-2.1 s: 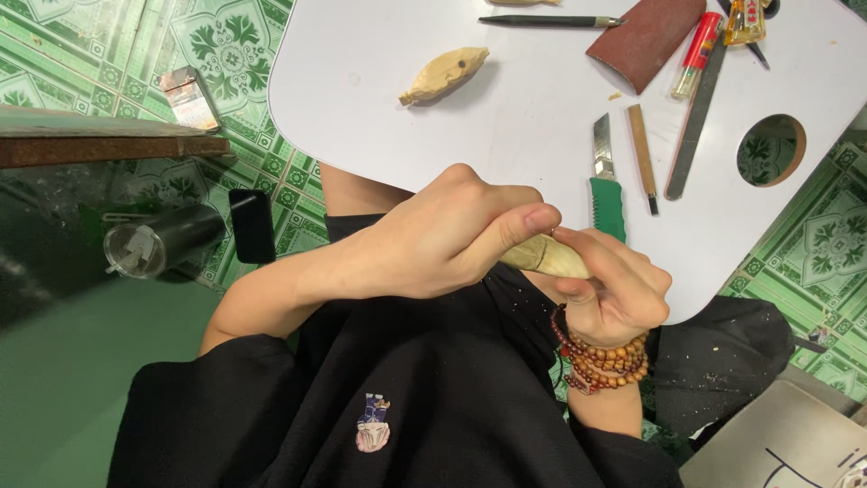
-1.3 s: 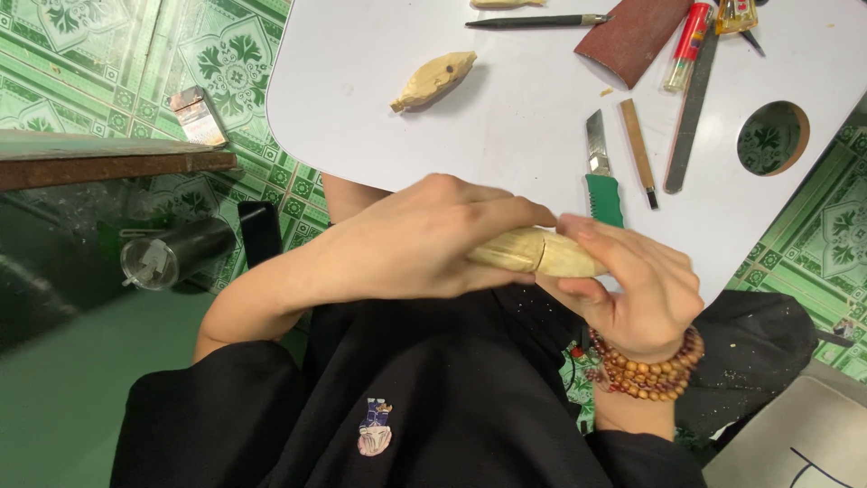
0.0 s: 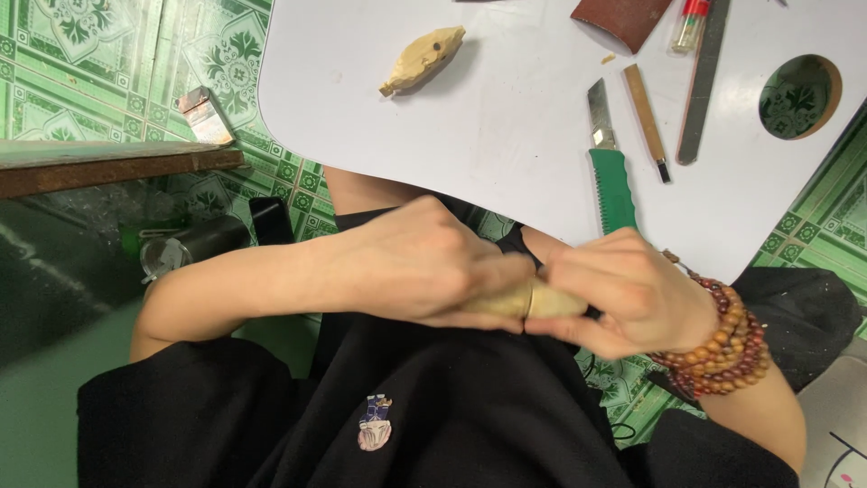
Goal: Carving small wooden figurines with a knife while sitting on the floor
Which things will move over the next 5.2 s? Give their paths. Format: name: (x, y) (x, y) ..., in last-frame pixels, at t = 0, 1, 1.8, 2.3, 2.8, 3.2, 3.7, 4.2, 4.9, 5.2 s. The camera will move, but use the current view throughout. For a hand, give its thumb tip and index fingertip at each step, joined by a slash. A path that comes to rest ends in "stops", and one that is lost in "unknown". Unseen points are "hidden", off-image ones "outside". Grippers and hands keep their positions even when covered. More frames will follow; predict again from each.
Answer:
tapered pale wooden piece: (523, 298) (489, 152) (480, 152) (487, 123) (490, 132) (492, 134) (494, 127) (496, 115) (541, 149) (519, 120)
green-handled utility knife: (610, 176) (610, 176) (585, 104) (601, 189) (521, 187) (512, 180) (517, 173) (544, 182) (565, 216) (569, 217)
left hand: (516, 322)/(499, 270) (488, 173)/(459, 144) (477, 173)/(445, 154) (493, 149)/(453, 115) (489, 157)/(450, 134) (485, 161)/(456, 134) (498, 145)/(451, 128) (519, 100)/(456, 123) (523, 170)/(518, 156) (509, 151)/(512, 114)
right hand: (527, 325)/(571, 293) (528, 143)/(537, 156) (513, 171)/(543, 152) (601, 215)/(607, 176) (530, 215)/(536, 166) (519, 210)/(528, 162) (519, 202)/(531, 156) (550, 212)/(563, 150) (546, 211)/(565, 192) (556, 217)/(572, 197)

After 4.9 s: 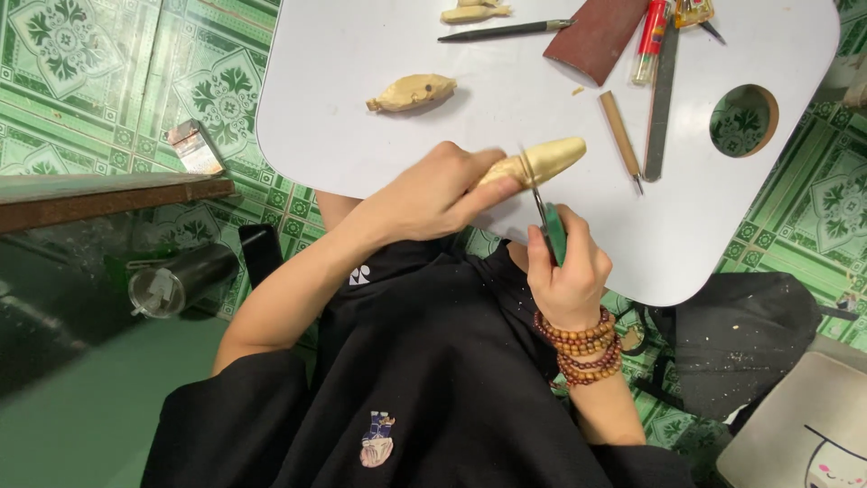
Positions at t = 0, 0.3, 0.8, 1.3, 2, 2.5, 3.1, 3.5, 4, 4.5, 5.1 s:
tapered pale wooden piece: (528, 167) (507, 141) (487, 149) (487, 148) (491, 151) (492, 152) (470, 182) (477, 203) stops
green-handled utility knife: (551, 228) (555, 228) (533, 226) (533, 225) (532, 227) (532, 224) (530, 249) (532, 263) (525, 257) (526, 258) (530, 263)
left hand: (513, 187)/(507, 174) (500, 170)/(500, 136) (488, 168)/(466, 149) (487, 164)/(467, 145) (488, 164)/(485, 130) (490, 169)/(483, 134) (493, 224)/(486, 184) (503, 243)/(484, 209) (503, 229)/(476, 200) (498, 226)/(477, 203) (504, 223)/(487, 213)
right hand: (534, 223)/(550, 205) (543, 228)/(556, 210) (521, 232)/(536, 208) (522, 234)/(535, 210) (523, 237)/(538, 226) (527, 234)/(539, 238) (516, 262)/(552, 251) (514, 271)/(553, 270) (508, 265)/(549, 268) (505, 263)/(546, 268) (503, 270)/(556, 281)

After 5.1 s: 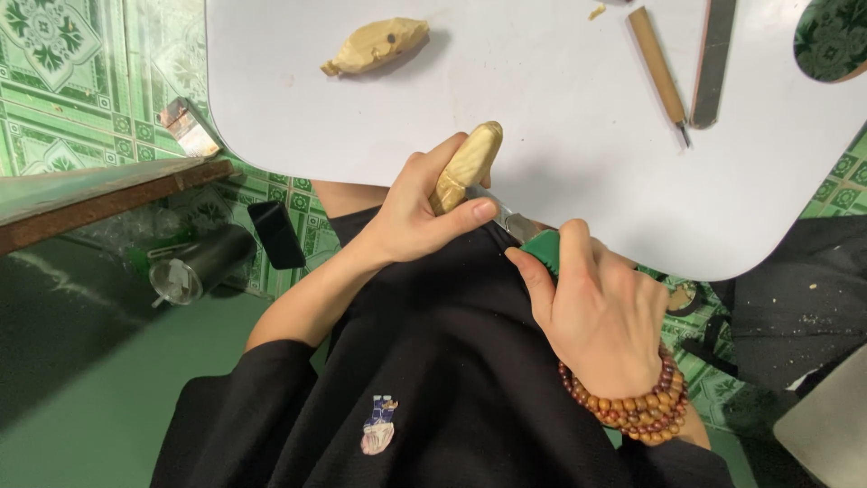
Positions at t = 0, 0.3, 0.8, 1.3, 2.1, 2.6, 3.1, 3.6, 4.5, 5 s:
tapered pale wooden piece: (462, 171) (466, 181) (473, 188) (464, 152) (500, 158) (507, 152) (501, 151) (501, 148) (501, 147) (498, 168)
green-handled utility knife: (538, 244) (545, 251) (555, 255) (610, 254) (603, 199) (612, 187) (597, 197) (586, 209) (578, 206) (574, 222)
left hand: (495, 205)/(478, 188) (499, 222)/(482, 184) (473, 241)/(464, 190) (476, 169)/(480, 137) (492, 154)/(517, 146) (509, 153)/(538, 134) (531, 182)/(481, 94) (489, 184)/(483, 143) (499, 184)/(482, 144) (515, 210)/(502, 155)
right hand: (507, 252)/(573, 261) (515, 260)/(582, 263) (529, 274)/(567, 260) (583, 256)/(593, 237) (593, 208)/(600, 171) (598, 196)/(606, 158) (586, 204)/(597, 173) (570, 213)/(581, 188) (563, 214)/(583, 194) (551, 228)/(576, 187)

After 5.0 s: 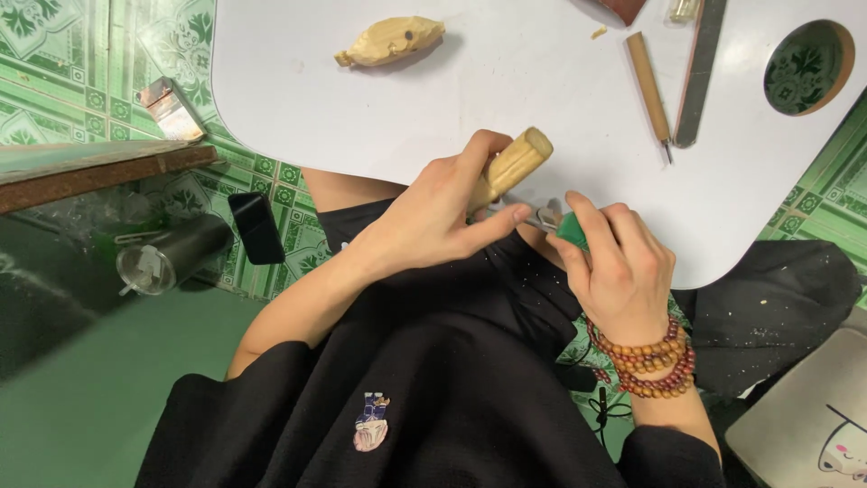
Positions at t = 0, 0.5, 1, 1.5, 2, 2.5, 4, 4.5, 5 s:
tapered pale wooden piece: (507, 171) (524, 201) (527, 187) (518, 196) (518, 184) (518, 178) (498, 169) (500, 176) (511, 195)
green-handled utility knife: (568, 228) (565, 254) (566, 254) (569, 256) (560, 250) (562, 245) (566, 251) (597, 264) (569, 258)
left hand: (521, 211)/(511, 159) (534, 243)/(541, 170) (534, 231)/(536, 150) (527, 241)/(534, 166) (523, 228)/(528, 157) (523, 220)/(525, 145) (503, 207)/(523, 146) (475, 192)/(524, 149) (537, 276)/(534, 163)
right hand: (547, 233)/(571, 196) (542, 269)/(572, 247) (538, 262)/(578, 252) (539, 266)/(585, 256) (530, 259)/(577, 253) (530, 246)/(575, 246) (534, 258)/(545, 217) (584, 264)/(567, 241) (578, 273)/(566, 241)

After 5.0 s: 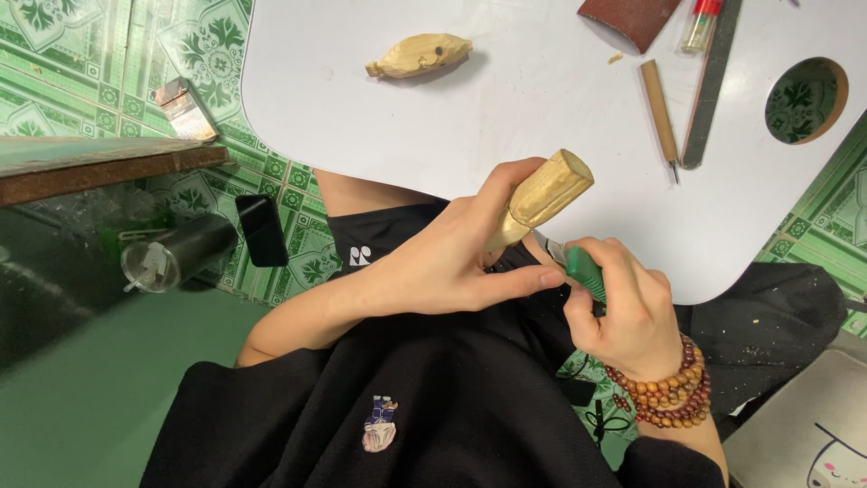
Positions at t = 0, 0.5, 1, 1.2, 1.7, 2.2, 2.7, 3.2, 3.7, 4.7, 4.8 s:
tapered pale wooden piece: (535, 202) (549, 203) (540, 193) (536, 194) (513, 217) (513, 148) (523, 130) (539, 137) (552, 159) stops
green-handled utility knife: (580, 267) (577, 252) (572, 246) (567, 249) (566, 269) (547, 203) (552, 187) (569, 196) (587, 213) stops
left hand: (558, 279)/(557, 173) (558, 250)/(554, 179) (558, 238)/(549, 169) (552, 241)/(545, 174) (527, 262)/(528, 190) (531, 188)/(519, 119) (534, 171)/(522, 97) (554, 181)/(545, 104) (571, 207)/(582, 148) (574, 208)/(579, 153) (575, 213)/(580, 159)
right hand: (588, 282)/(578, 251) (582, 265)/(577, 238) (574, 259)/(580, 238) (561, 265)/(582, 247) (545, 279)/(585, 252) (528, 214)/(572, 210) (535, 201)/(573, 209) (548, 209)/(585, 202) (570, 228)/(584, 219) (578, 230)/(587, 215) (580, 233)/(587, 217)

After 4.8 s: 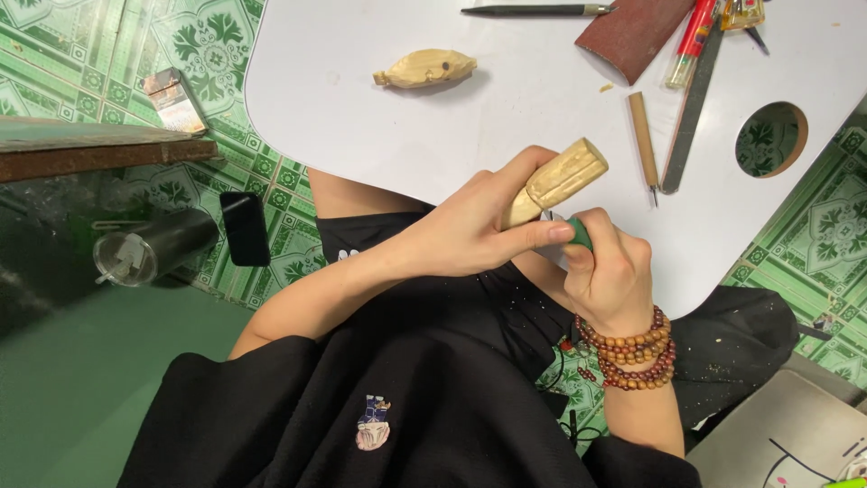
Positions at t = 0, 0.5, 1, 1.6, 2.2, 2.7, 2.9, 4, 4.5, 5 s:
tapered pale wooden piece: (551, 184) (557, 187) (562, 180) (553, 188) (558, 180) (542, 182) (541, 177) (540, 185) (553, 174) (532, 179)
green-handled utility knife: (578, 232) (584, 239) (591, 236) (582, 235) (585, 235) (571, 238) (570, 232) (565, 238) (577, 235) (556, 244)
left hand: (567, 233)/(572, 184) (571, 234)/(571, 178) (575, 231)/(561, 186) (567, 237)/(554, 203) (566, 239)/(551, 169) (556, 225)/(544, 172) (557, 222)/(543, 171) (554, 228)/(539, 180) (538, 177)/(559, 184) (495, 182)/(510, 179)
right hand: (566, 252)/(571, 237) (578, 255)/(578, 238) (585, 247)/(582, 239) (585, 247)/(580, 235) (579, 249)/(585, 246) (563, 244)/(572, 234) (562, 238)/(570, 232) (556, 243)/(575, 244) (555, 231)/(581, 232) (563, 238)/(573, 243)

